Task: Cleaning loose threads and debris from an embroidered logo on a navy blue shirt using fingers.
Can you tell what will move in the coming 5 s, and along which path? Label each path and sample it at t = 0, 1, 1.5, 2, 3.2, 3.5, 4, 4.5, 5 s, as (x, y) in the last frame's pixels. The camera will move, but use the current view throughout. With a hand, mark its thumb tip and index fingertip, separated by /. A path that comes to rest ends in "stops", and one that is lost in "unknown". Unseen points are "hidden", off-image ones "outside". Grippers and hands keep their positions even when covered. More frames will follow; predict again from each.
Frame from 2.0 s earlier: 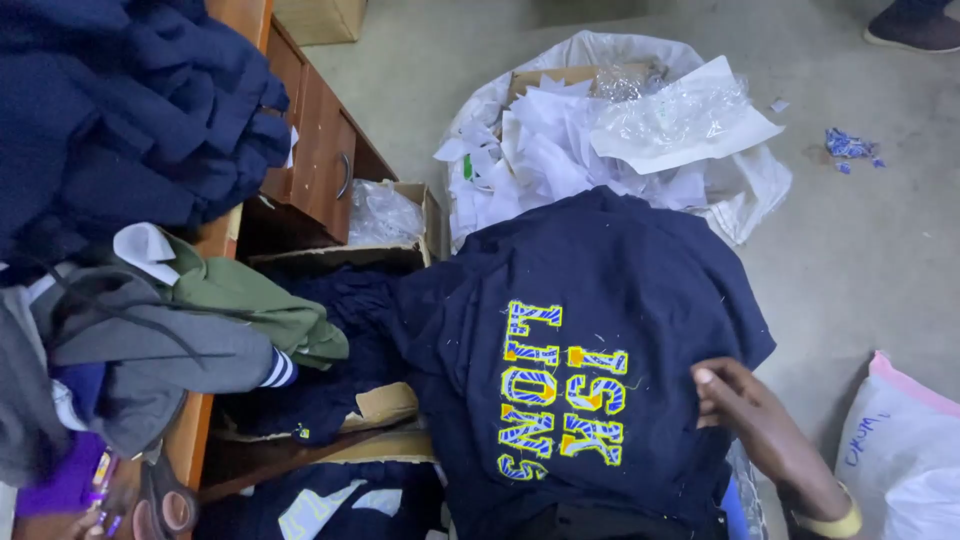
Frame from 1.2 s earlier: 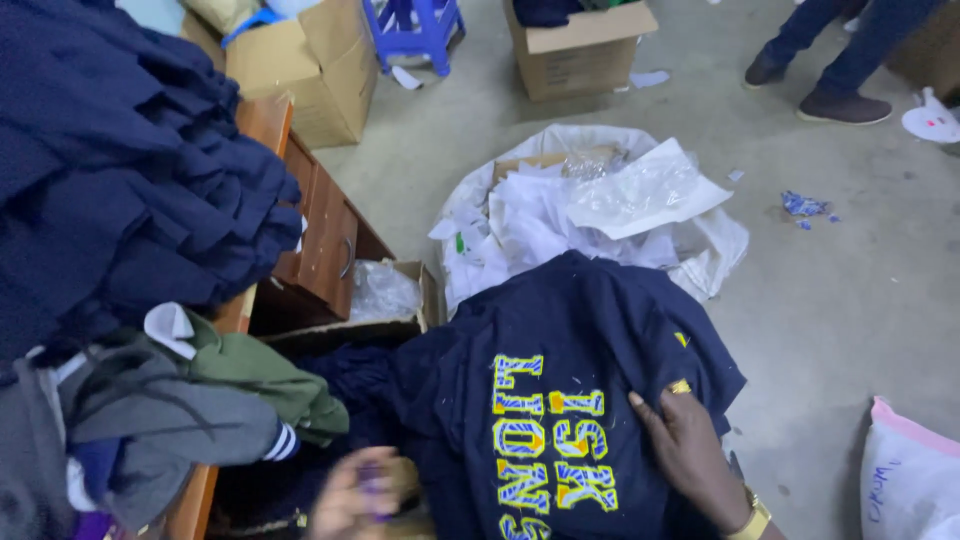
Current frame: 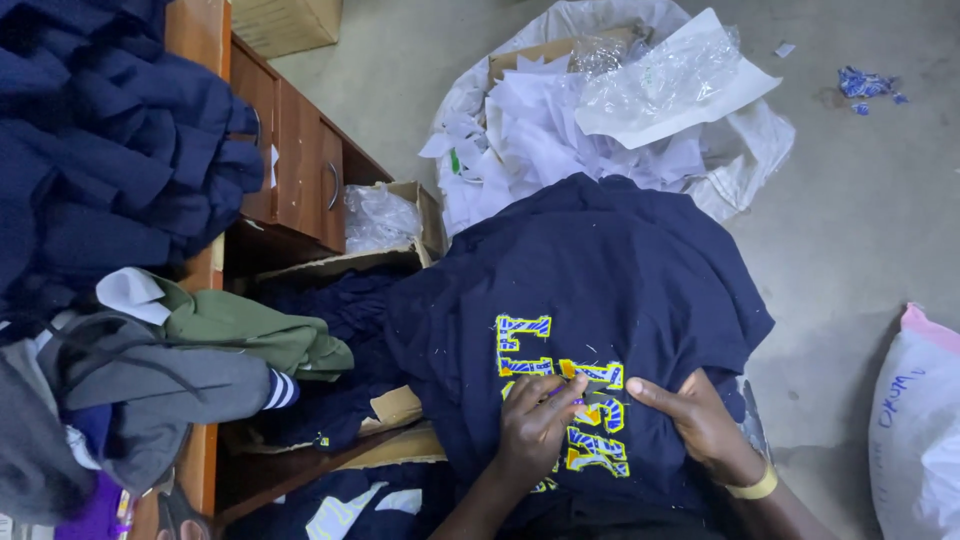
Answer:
purple thread snips: (573, 401) (580, 390) (568, 380) (567, 383) (557, 377) (560, 378) (584, 371) stops
left hand: (581, 402)/(580, 378) (580, 391)/(592, 375) (572, 389)/(578, 368) (562, 384)/(583, 373) (562, 387)/(567, 364) (561, 385)/(571, 367) (588, 379)/(593, 350) stops
right hand: (625, 383)/(614, 373) (637, 380)/(630, 369) (674, 402)/(655, 385) (665, 407)/(649, 385) (669, 400)/(658, 383) (658, 378)/(638, 365) (637, 364)/(631, 358) (644, 368)/(643, 374) (642, 366)/(632, 355)

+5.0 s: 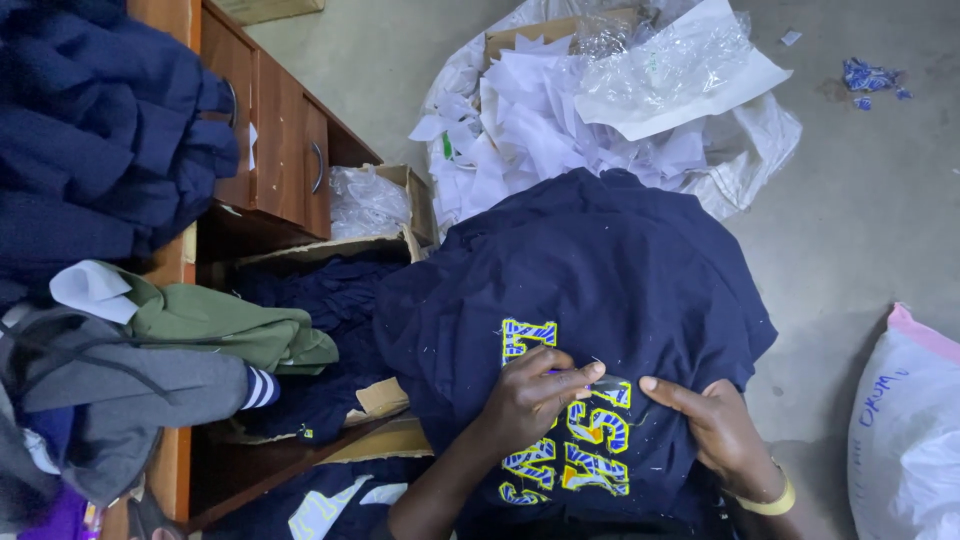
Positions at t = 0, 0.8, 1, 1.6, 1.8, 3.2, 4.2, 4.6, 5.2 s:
purple thread snips: (582, 380) (579, 374) (580, 375) (582, 376) (582, 375) (550, 369) (554, 372) (559, 374) (564, 379)
left hand: (588, 387)/(600, 365) (582, 383)/(594, 361) (585, 381)/(597, 361) (584, 378)/(597, 364) (584, 382)/(595, 362) (552, 381)/(559, 365) (552, 375)/(564, 369) (559, 377)/(572, 370) (567, 381)/(581, 375)
right hand: (641, 380)/(630, 366) (639, 373)/(641, 396) (637, 375)/(653, 405) (650, 394)/(636, 381) (639, 382)/(682, 419) (644, 416)/(634, 386) stops

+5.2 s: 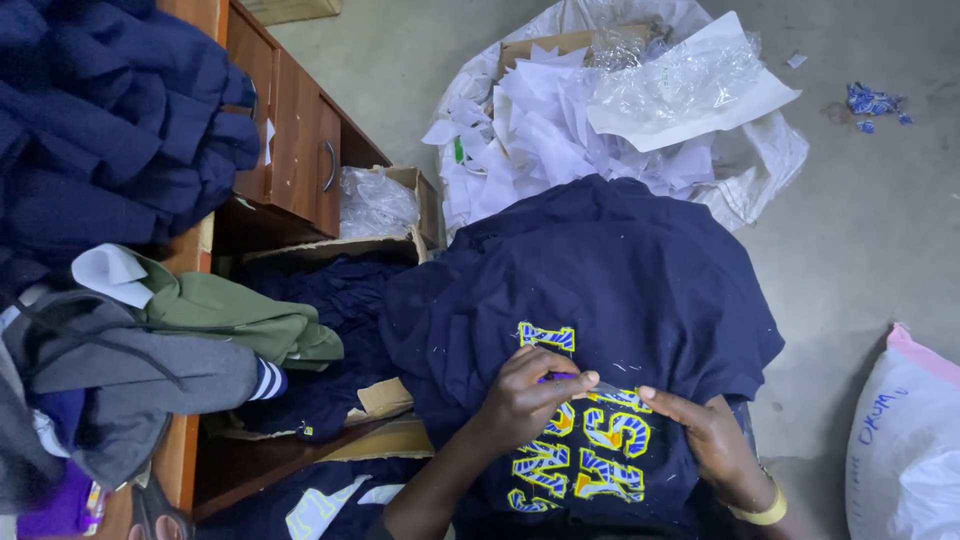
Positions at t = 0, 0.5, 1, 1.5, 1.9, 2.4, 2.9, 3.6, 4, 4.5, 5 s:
navy shirt with ISK LIONS embroidery: (595, 364) (593, 366) (624, 361) (600, 371) (597, 377) (596, 377) (595, 369) (612, 381) (589, 367) (599, 373) (599, 383)
purple thread snips: (579, 381) (580, 401) (607, 394) (513, 389) (564, 422) (569, 427) (578, 436) (549, 489) (581, 497) (576, 508) (578, 494)
left hand: (581, 383)/(596, 377) (583, 412)/(592, 395) (606, 405)/(612, 380) (527, 402)/(529, 376) (572, 430)/(576, 406) (563, 433)/(580, 417) (563, 439)/(591, 427) (561, 501)/(550, 467) (587, 506)/(572, 470) (573, 508)/(568, 483) (576, 500)/(582, 476)
right hand: (649, 429)/(641, 394) (659, 423)/(641, 391) (643, 462)/(636, 393) (660, 431)/(632, 410) (651, 437)/(632, 402) (657, 439)/(643, 407) (670, 423)/(650, 402) (669, 469)/(663, 427) (638, 477)/(633, 431) (641, 482)/(640, 446) (654, 446)/(641, 411)

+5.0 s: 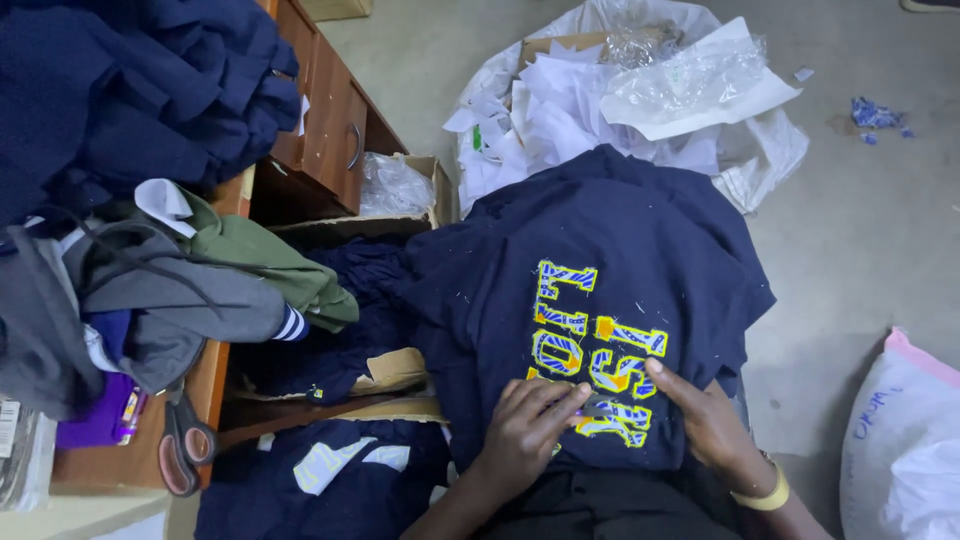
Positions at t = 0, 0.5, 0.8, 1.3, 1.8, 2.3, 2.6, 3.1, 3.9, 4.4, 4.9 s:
purple thread snips: (581, 408) (584, 403) (583, 402) (588, 406) (592, 400) (595, 404) (597, 412) (596, 408) (602, 419) (603, 413) (594, 408)
left hand: (578, 417)/(585, 389) (584, 413)/(601, 395) (581, 408)/(600, 393) (583, 410)/(606, 402) (593, 413)/(610, 395) (593, 418)/(613, 403) (591, 416)/(614, 406) (597, 417)/(618, 406) (609, 435)/(617, 401) (603, 420)/(616, 399) (586, 417)/(594, 388)
right hand: (650, 366)/(640, 347) (646, 367)/(642, 345) (655, 410)/(643, 371) (650, 369)/(643, 339) (651, 367)/(650, 339) (650, 372)/(647, 346) (649, 371)/(647, 344) (648, 376)/(649, 346) (642, 378)/(664, 400) (646, 373)/(629, 354) (658, 383)/(649, 362)

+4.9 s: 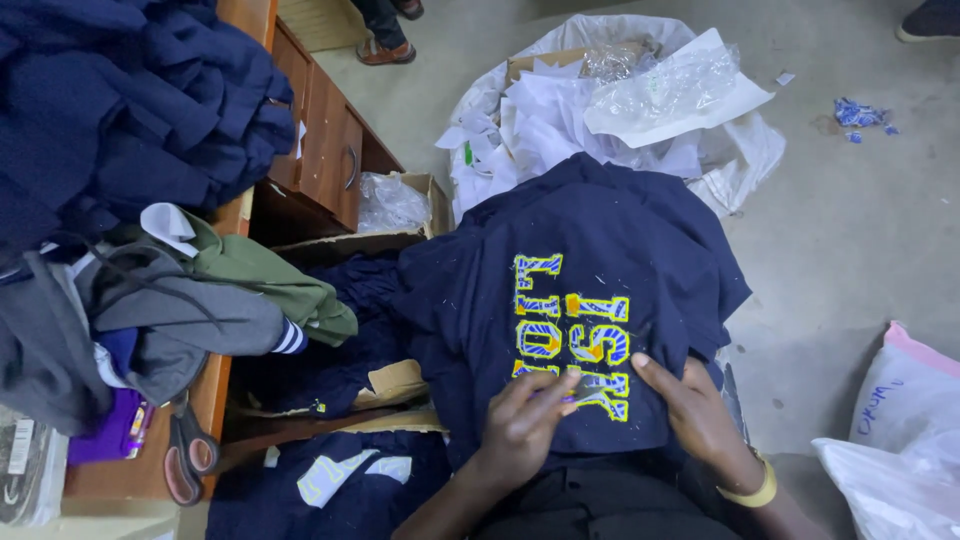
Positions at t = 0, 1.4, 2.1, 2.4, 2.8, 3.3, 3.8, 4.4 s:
navy shirt with ISK LIONS embroidery: (582, 307) (585, 324) (588, 327) (590, 329) (591, 328) (591, 331) stops
purple thread snips: (573, 395) (555, 388) (563, 389) (565, 394) (558, 393) (559, 382) (567, 375) (563, 367)
left hand: (567, 404)/(572, 375) (553, 395)/(561, 376) (555, 394)/(576, 381) (562, 398)/(572, 382) (554, 400)/(568, 383) (558, 389)/(564, 365) (570, 377)/(576, 355) (555, 373)/(578, 355)
right hand: (640, 372)/(633, 353) (635, 372)/(621, 367) (644, 391)/(632, 375) (650, 379)/(631, 374) (649, 377)/(629, 373) (637, 396)/(624, 363) (623, 401)/(628, 360) (626, 407)/(626, 367)

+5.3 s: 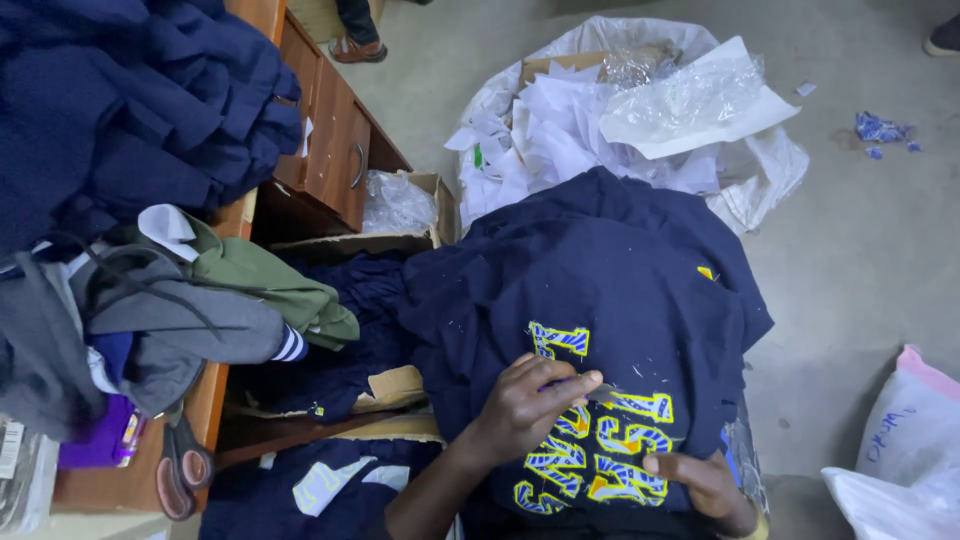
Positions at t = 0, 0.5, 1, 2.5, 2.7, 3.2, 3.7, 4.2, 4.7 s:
purple thread snips: (582, 387) (576, 379) (572, 376) (578, 382) (580, 380) (584, 393) (600, 397) (600, 398) (619, 405)
left hand: (577, 388)/(595, 374) (576, 383)/(590, 366) (573, 377)/(589, 365) (578, 387)/(594, 373) (580, 391)/(591, 370) (598, 403)/(609, 379) (590, 398)/(627, 389) (604, 404)/(626, 392) (609, 406)/(646, 402)
right hand: (640, 452)/(629, 400) (655, 453)/(639, 399) (656, 446)/(631, 406) (656, 449)/(634, 396) (662, 440)/(646, 385) (655, 426)/(662, 373) (652, 428)/(660, 381) (682, 422)/(679, 374) (693, 405)/(666, 383)

